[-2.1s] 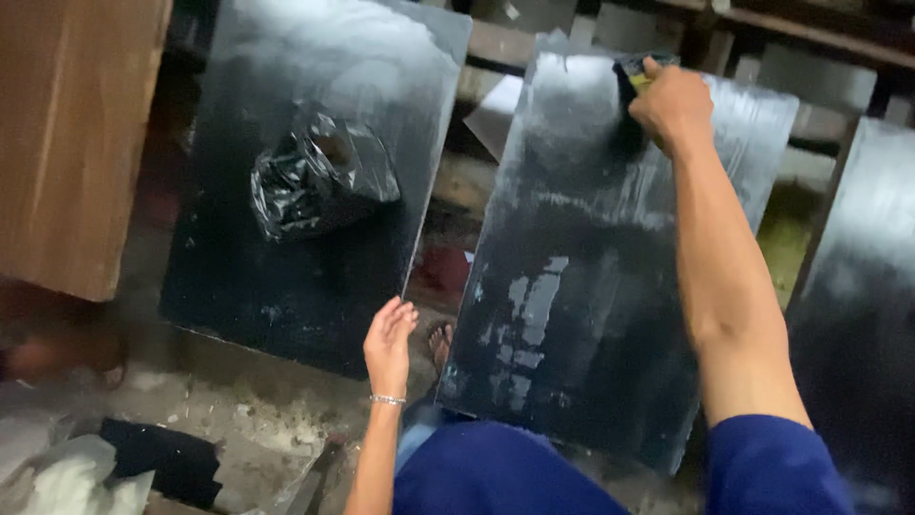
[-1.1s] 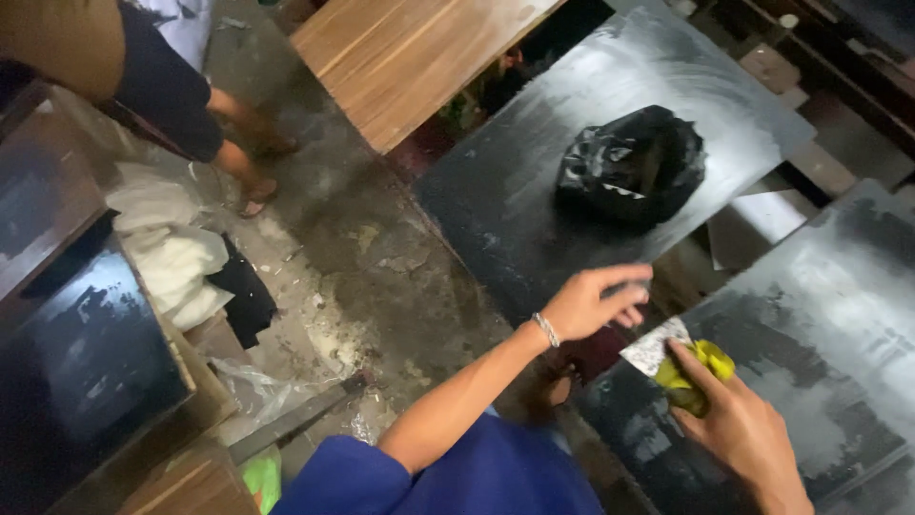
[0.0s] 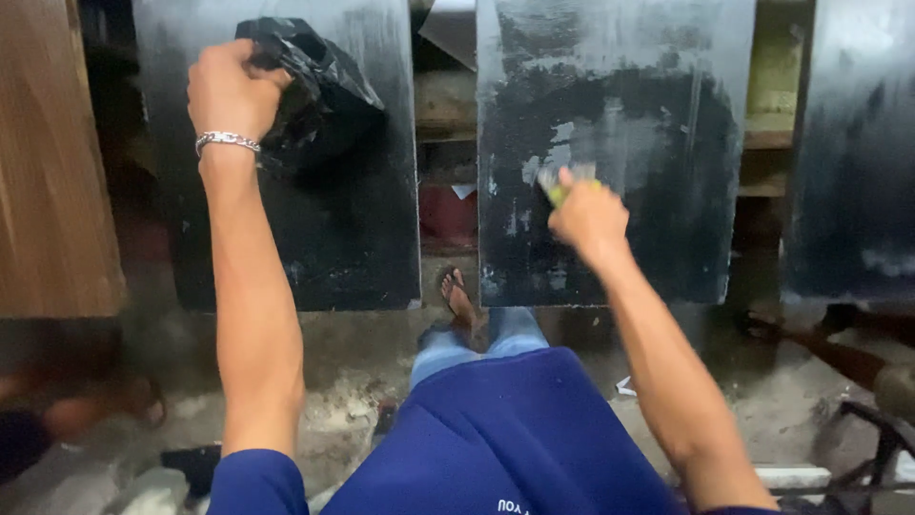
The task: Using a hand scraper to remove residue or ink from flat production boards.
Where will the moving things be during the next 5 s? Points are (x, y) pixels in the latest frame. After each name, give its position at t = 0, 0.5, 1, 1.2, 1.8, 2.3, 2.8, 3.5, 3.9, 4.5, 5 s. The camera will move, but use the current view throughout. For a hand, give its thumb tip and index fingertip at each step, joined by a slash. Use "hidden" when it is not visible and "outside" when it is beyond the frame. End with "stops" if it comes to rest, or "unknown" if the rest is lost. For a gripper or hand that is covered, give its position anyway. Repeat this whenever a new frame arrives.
metal hand scraper with yellow-wrapped handle: (568, 183) outside (528, 49) (538, 150) (542, 262) (522, 15) outside (435, 208) (556, 284) (531, 228) (497, 12)
left hand: (284, 74)/(260, 48) (296, 117)/(273, 96) (505, 60)/(467, 11) (505, 126)/(509, 104) (407, 231)/(405, 207) (270, 88)/(255, 50) (307, 122)/(295, 119) (395, 194)/(387, 179) (270, 177)/(271, 172) (235, 61)/(217, 93) (198, 90)/(181, 78)
right hand: (564, 218)/(560, 179) outside (546, 101)/(514, 30) (546, 196)/(521, 129) (536, 290)/(536, 252) (535, 39)/(531, 14) outside (459, 253)/(411, 200) (542, 318)/(552, 263) (528, 257)/(521, 215) (508, 60)/(508, 38)

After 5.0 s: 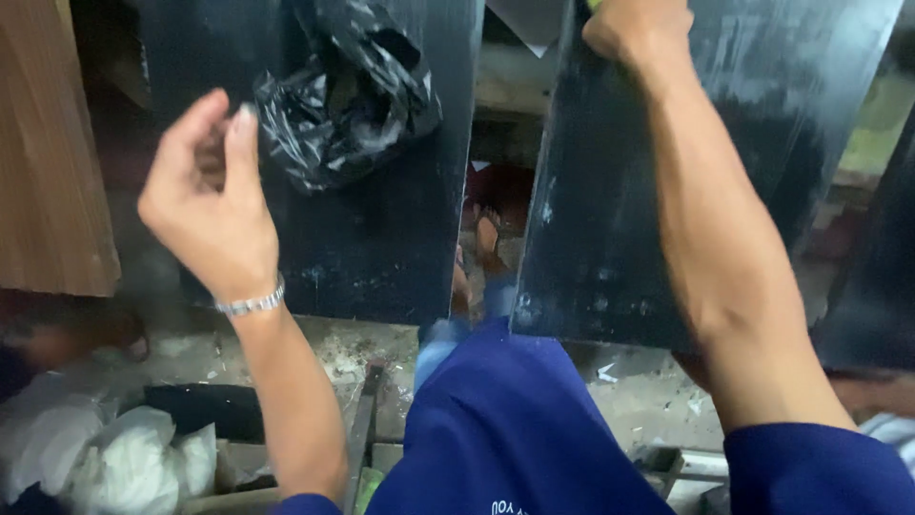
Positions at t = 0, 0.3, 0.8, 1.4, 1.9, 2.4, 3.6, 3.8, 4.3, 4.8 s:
metal hand scraper with yellow-wrapped handle: (592, 4) outside (577, 182) (508, 332) (545, 279) hidden (701, 360) (715, 336) (773, 99) hidden
left hand: (245, 114)/(224, 97) (347, 181)/(332, 160) (547, 188)/(531, 126) (481, 285)/(482, 257) (392, 276)/(398, 257) (372, 277)/(376, 262) (548, 267)/(542, 246) (527, 271)/(522, 253) (534, 255)/(530, 241) (555, 228)/(542, 210)
right hand: (592, 67)/(596, 37) (594, 27)/outside (567, 223)/(559, 159) (512, 377)/(496, 329) (537, 315)/(537, 266) (577, 116)/(577, 80) (681, 384)/(693, 342) (706, 358)/(710, 317) (773, 132)/(792, 122) unknown

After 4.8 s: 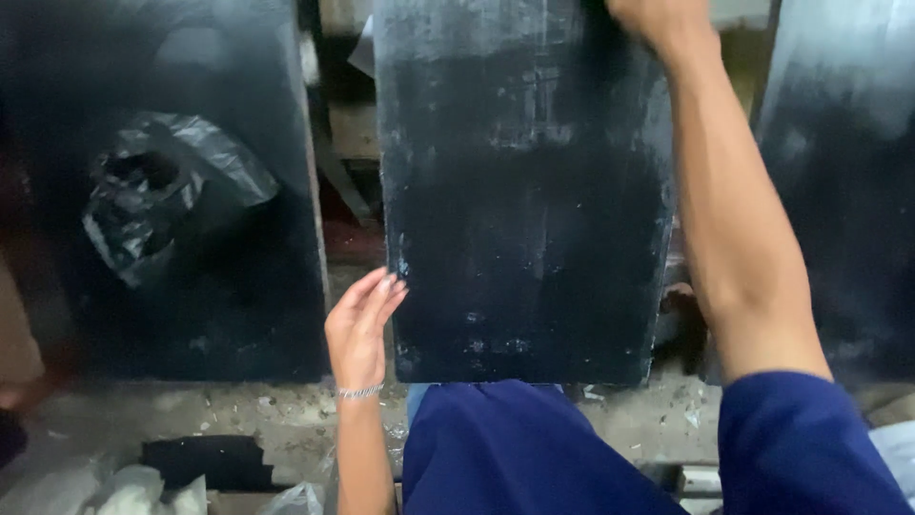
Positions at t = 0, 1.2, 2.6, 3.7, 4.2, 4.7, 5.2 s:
metal hand scraper with yellow-wrapped handle: hidden (660, 311) (566, 408) (388, 404) (686, 329) (560, 305) (364, 426)
left hand: (390, 287)/(385, 269) (449, 369)/(448, 351) (534, 388)/(526, 370) (366, 457)/(366, 444) (354, 432)/(355, 419) (368, 433)/(368, 421) (334, 445)/(335, 428)

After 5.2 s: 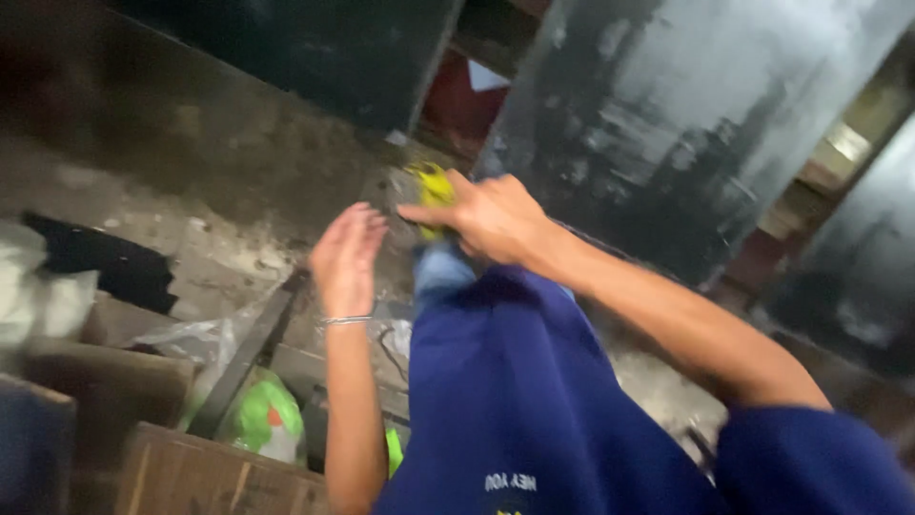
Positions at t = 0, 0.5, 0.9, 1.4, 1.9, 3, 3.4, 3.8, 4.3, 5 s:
metal hand scraper with yellow-wrapped handle: (425, 197) (556, 216) (745, 276) (683, 159) (537, 177) (781, 178) (653, 62) (423, 166) (524, 208) (637, 200)
left hand: (363, 217)/(363, 206) (522, 215)/(516, 215) (541, 251)/(539, 248) (413, 250)/(417, 247) (339, 240)/(347, 235) (345, 175)/(348, 174) (356, 203)/(361, 201) (371, 154)/(374, 150) (489, 200)/(486, 205) outside
right hand: (466, 227)/(407, 210) (586, 254)/(536, 219) (738, 324)/(728, 272) (694, 198)/(660, 160) (531, 221)/(528, 165) (773, 216)/(758, 175) (678, 89)/(627, 66) (465, 210)/(411, 171) (537, 266)/(505, 208) (616, 245)/(635, 186)

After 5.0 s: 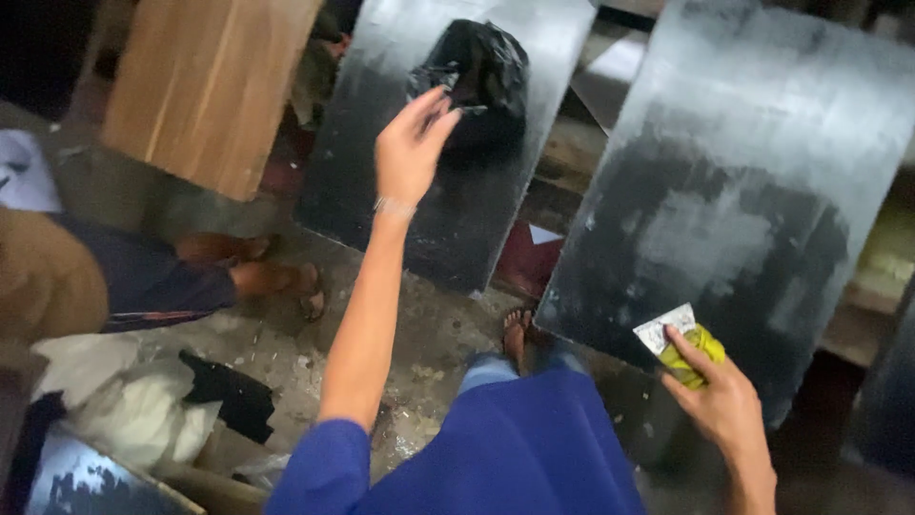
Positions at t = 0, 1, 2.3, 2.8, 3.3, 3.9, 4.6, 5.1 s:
metal hand scraper with yellow-wrapped handle: (679, 343) (762, 395) outside outside outside outside outside outside
left hand: (453, 122)/(448, 98) (422, 112)/(426, 96) unknown
right hand: (669, 384)/(674, 331) (735, 411)/(756, 378) outside outside outside outside outside outside

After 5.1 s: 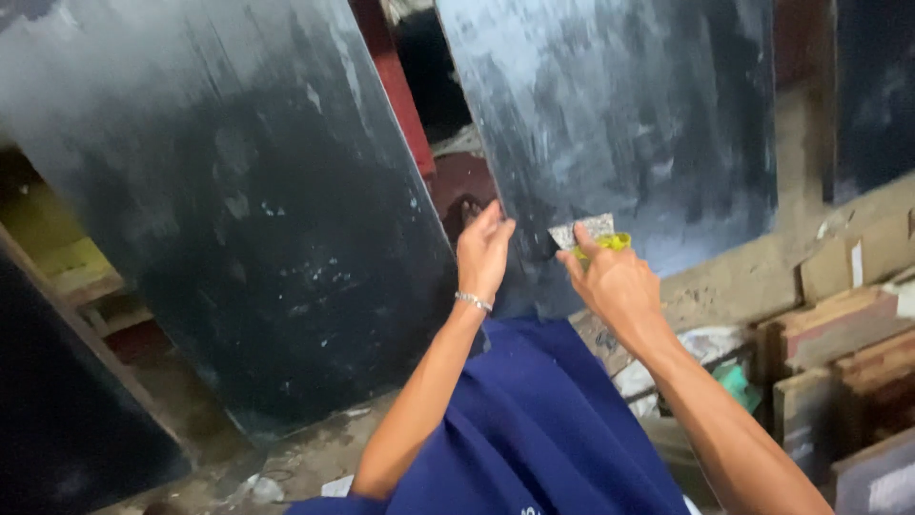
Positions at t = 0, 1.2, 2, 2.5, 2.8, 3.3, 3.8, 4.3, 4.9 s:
metal hand scraper with yellow-wrapped handle: (590, 239) (629, 180) (697, 258) (656, 149) (666, 204) (683, 302) (913, 255) outside outside
left hand: (513, 221)/(497, 201) (606, 183)/(551, 134) (572, 287)/(559, 278) (516, 314)/(507, 307) (511, 314)/(504, 303) (645, 279)/(637, 272) (865, 238)/(846, 239) outside outside
right hand: (562, 256)/(575, 231) (614, 231)/(602, 176) (703, 297)/(679, 253) (663, 185)/(650, 148) (678, 57)/(665, 69) (711, 332)/(672, 305) outside/(906, 251) outside outside

